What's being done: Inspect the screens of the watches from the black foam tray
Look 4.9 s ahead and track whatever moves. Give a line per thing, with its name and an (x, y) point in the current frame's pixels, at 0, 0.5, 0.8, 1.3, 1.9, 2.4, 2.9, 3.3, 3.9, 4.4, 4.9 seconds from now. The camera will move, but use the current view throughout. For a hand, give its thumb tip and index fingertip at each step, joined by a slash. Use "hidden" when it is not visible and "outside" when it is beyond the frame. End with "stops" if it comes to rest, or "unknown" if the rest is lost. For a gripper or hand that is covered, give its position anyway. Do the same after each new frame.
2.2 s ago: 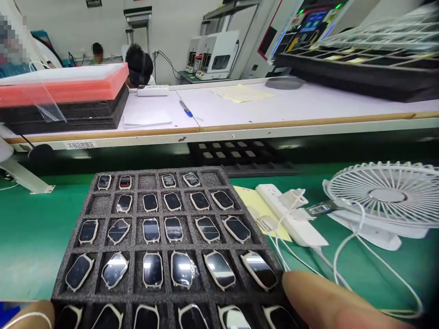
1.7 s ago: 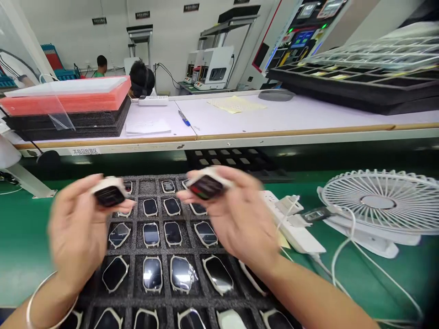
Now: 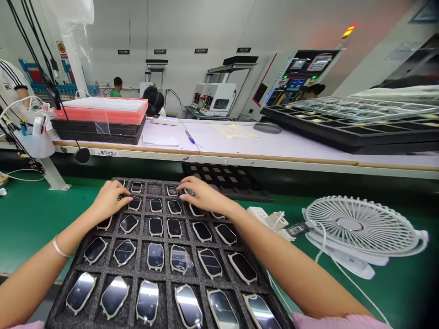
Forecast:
silver smartwatch with black screen: (135, 203) (143, 189) (154, 174) (151, 192) stops
silver smartwatch with black screen: (156, 205) (155, 204) (167, 198) (162, 202) (163, 195) (166, 192) stops
left hand: (130, 199)/(128, 198) (146, 189)/(140, 188) (162, 170)/(154, 177) (156, 199)/(156, 189) (158, 197)/(157, 186) (159, 194)/(156, 184) (157, 196)/(156, 185) (159, 194)/(156, 184) stops
right hand: (181, 196)/(175, 191) (153, 211)/(154, 204) (153, 194)/(160, 194) (161, 200)/(158, 193) (166, 196)/(159, 190) (170, 195)/(160, 188) stops

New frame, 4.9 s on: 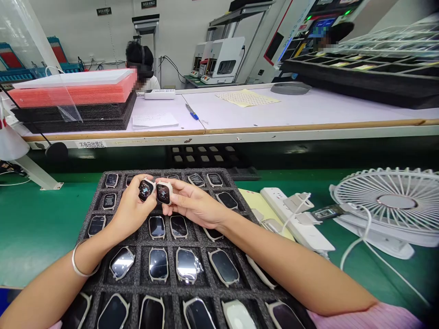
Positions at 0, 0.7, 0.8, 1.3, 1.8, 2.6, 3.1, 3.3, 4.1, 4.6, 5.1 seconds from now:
silver smartwatch with black screen: (145, 189) (146, 189) (146, 189) (151, 187) (151, 188) (154, 189) (156, 189) (156, 191) (155, 191) (154, 185) (149, 237)
silver smartwatch with black screen: (164, 193) (164, 193) (163, 193) (171, 184) (171, 187) (172, 188) (173, 187) (173, 189) (172, 188) (173, 185) (195, 261)
left hand: (156, 191)/(152, 180) (156, 192)/(151, 179) (156, 192)/(152, 180) (155, 179)/(150, 172) (158, 190)/(153, 181) (161, 190)/(156, 181) (161, 193)/(157, 182) (155, 187)/(157, 181) (158, 191)/(157, 182) (164, 194)/(158, 175) (157, 273)/(155, 200)
right hand: (168, 196)/(155, 182) (168, 196)/(156, 181) (169, 197)/(156, 182) (172, 183)/(166, 175) (170, 194)/(165, 179) (170, 193)/(166, 180) (168, 191)/(166, 180) (170, 182)/(167, 180) (172, 197)/(166, 181) (174, 194)/(168, 178) (221, 322)/(180, 262)

